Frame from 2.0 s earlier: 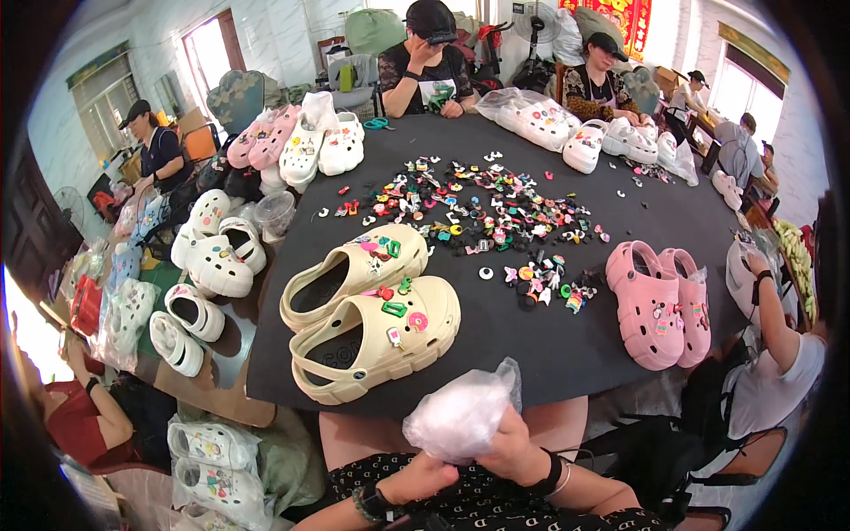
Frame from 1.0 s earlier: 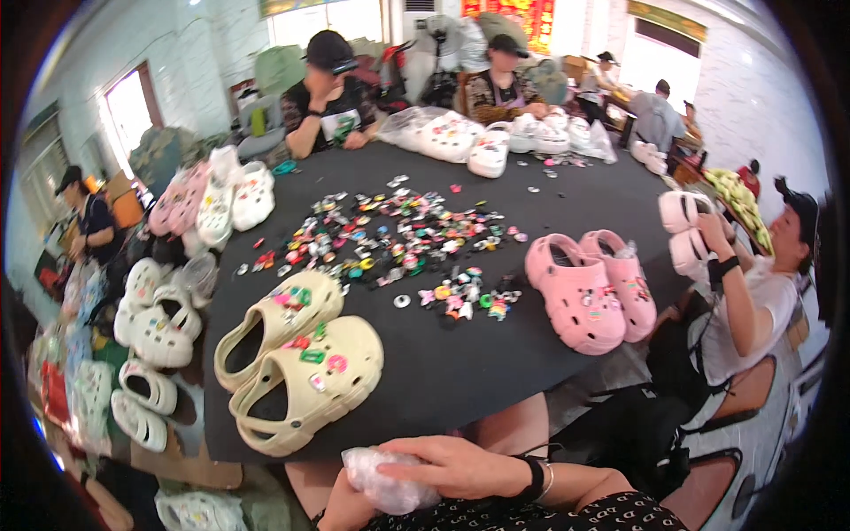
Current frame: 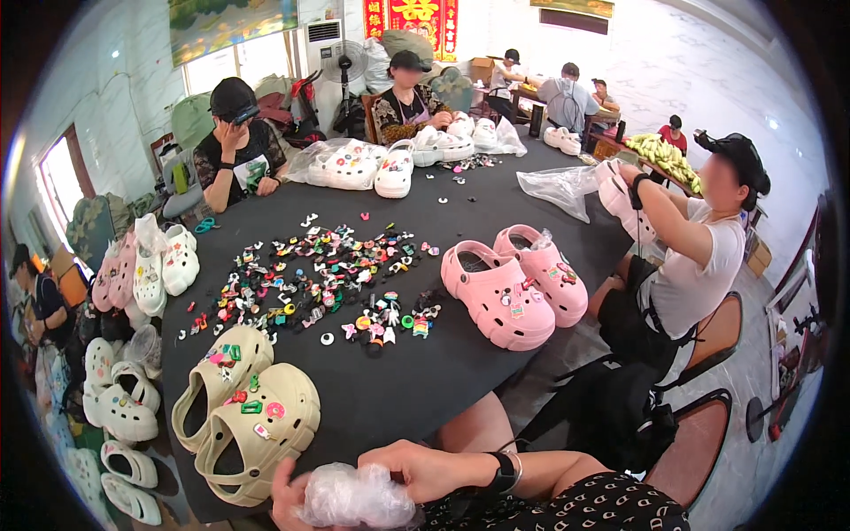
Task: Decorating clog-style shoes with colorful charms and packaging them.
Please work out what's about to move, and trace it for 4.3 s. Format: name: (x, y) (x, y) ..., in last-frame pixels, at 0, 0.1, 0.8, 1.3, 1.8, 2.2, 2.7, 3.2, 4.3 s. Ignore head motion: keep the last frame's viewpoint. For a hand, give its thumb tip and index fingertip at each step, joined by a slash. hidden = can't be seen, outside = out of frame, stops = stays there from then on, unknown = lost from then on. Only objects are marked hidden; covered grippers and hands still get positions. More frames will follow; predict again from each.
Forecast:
crumpled clear plastic bag: (353, 498) (358, 493) (337, 462) (309, 481) (240, 487) (193, 473) (178, 409) (197, 379) (204, 384)
left hand: (344, 502)/(320, 477) (342, 496)/(326, 476) (341, 506)/(346, 470) (318, 507)/(303, 482) (229, 507)/(203, 475) (199, 495)/(175, 477) (170, 429)/(159, 413) (199, 392)/(192, 395) (190, 467)/(169, 450)
right hand: (381, 502)/(365, 485) (386, 500)/(364, 487) (354, 477)/(349, 460) (367, 524)/(331, 509) (517, 146)/(501, 141) (494, 245)/(479, 229) (391, 385)/(380, 376) (383, 395)/(375, 384) (382, 393)/(374, 382)

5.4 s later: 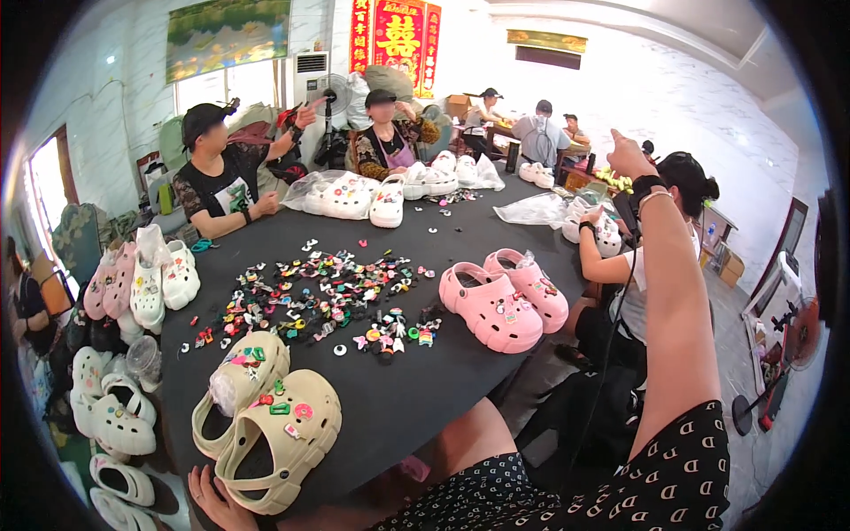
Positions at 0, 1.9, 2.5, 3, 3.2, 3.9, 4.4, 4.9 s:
beige clog with red and green charms: (283, 438) (284, 437) (280, 449) (259, 466) (258, 467) (264, 460) stops
beige clog with pink heart charm: (242, 382) (247, 376) (258, 382) (256, 396) stops
left hand: (216, 477)/(206, 468) (242, 428)/(223, 406) (229, 433)/(231, 423) (213, 438)/(209, 421) stops
right hand: (613, 153)/(612, 124) (494, 389)/(471, 374) (495, 428)/(476, 414) (481, 416)/(456, 402) (481, 391)/(458, 374) (464, 404)/(444, 388) (413, 410)/(401, 400) (405, 409)/(394, 396)

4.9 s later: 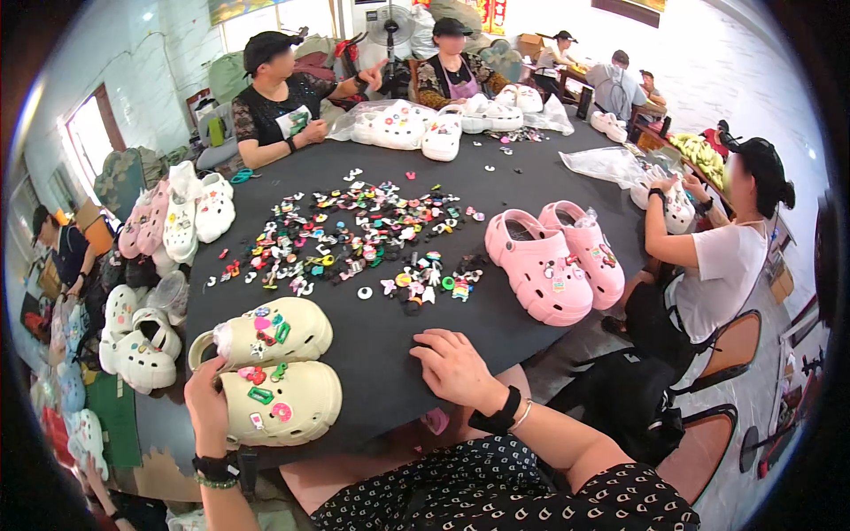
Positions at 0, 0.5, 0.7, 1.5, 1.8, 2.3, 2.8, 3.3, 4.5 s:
right hand: (427, 367)/(417, 352) (433, 360)/(423, 347) (433, 361)/(424, 348) (669, 100)/(668, 91) (520, 250)/(512, 240) (430, 294)/(428, 283) (436, 295)/(440, 280) (395, 287)/(400, 274) (333, 316)/(330, 293)

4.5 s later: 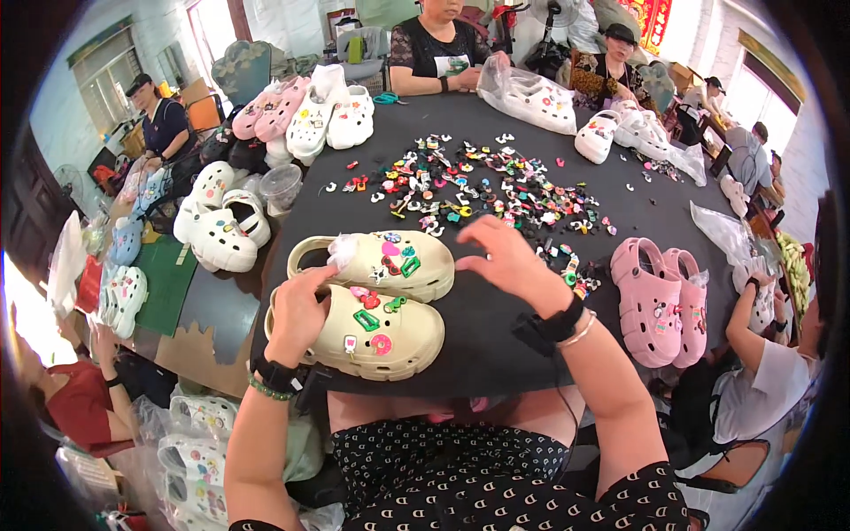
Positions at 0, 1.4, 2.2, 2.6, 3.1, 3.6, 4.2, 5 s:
beige clog with red and green charms: (368, 332) (363, 331) (363, 333) (354, 326) (364, 316) (367, 313) (362, 313) (352, 316)
left hand: (332, 296)/(334, 268) (328, 297)/(329, 272) (329, 296)/(329, 272) (312, 289)/(312, 272) (314, 277)/(324, 267) (322, 276)/(335, 263) (317, 274)/(327, 263) (315, 278)/(318, 265)
right hand: (461, 266)/(466, 243) (403, 249)/(411, 248) (401, 267)/(408, 244) (386, 258)/(392, 247) (388, 237)/(396, 234) (386, 229)/(395, 219) (384, 238)/(390, 229) (388, 276)/(389, 250)

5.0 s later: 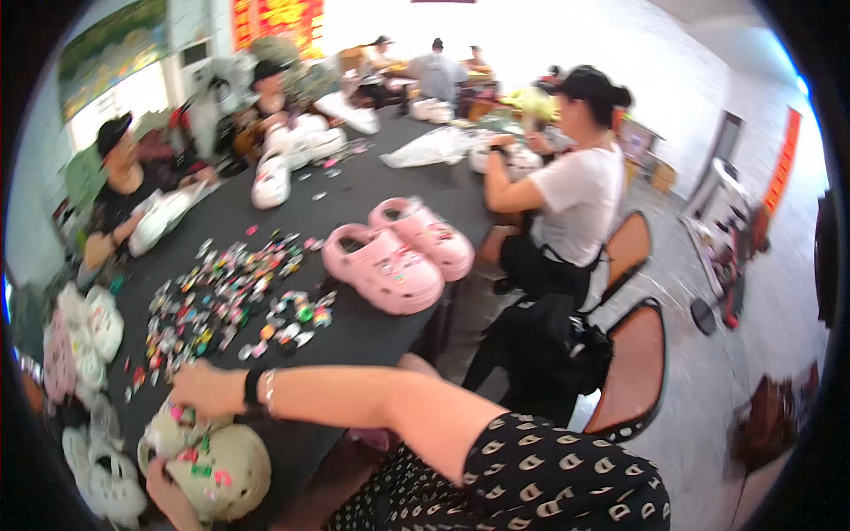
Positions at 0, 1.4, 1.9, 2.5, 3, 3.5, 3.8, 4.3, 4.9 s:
green rectangular charm: hidden (208, 405) (208, 407) (200, 373) hidden hidden hidden hidden hidden
left hand: (171, 465)/(166, 454) (188, 468)/(175, 454) (189, 469)/(177, 457) (190, 472)/(179, 462) (189, 464)/(179, 456) (188, 462)/(178, 453) (188, 463)/(177, 454) (184, 465)/(176, 457) (186, 471)/(176, 462)
right hand: (207, 424)/(191, 406) (208, 411)/(197, 393) (208, 407)/(207, 406) (193, 362)/(200, 363) (248, 334)/(243, 320) (235, 452)/(214, 433) (224, 448)/(215, 432) (209, 434)/(209, 433) (255, 364)/(249, 349)

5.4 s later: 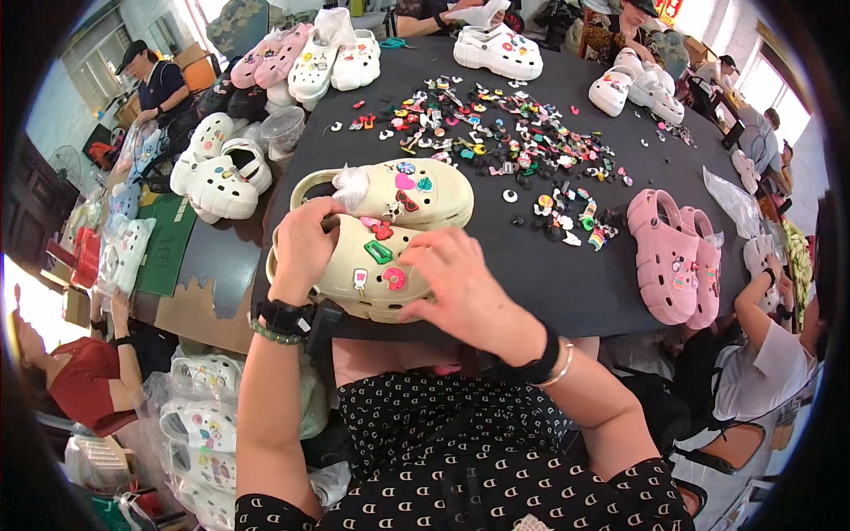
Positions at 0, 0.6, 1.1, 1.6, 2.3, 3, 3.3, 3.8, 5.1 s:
pink donut charm: (394, 279) (387, 278) hidden hidden hidden (383, 326) (531, 242) hidden hidden
left hand: (342, 228)/(341, 211) (333, 231)/(330, 222) (331, 229)/(327, 221) (332, 228)/(329, 219) (336, 227)/(334, 216) (343, 230)/(343, 216) (341, 232)/(339, 214) (341, 238)/(340, 221) (327, 221)/(330, 212)
right hand: (407, 309)/(408, 259) (383, 298)/(383, 257) (386, 289)/(385, 274) (384, 293)/(386, 272) (396, 289)/(391, 267) (396, 342)/(390, 327) (522, 250)/(535, 242) (444, 184)/(439, 162) (387, 208)/(391, 198)

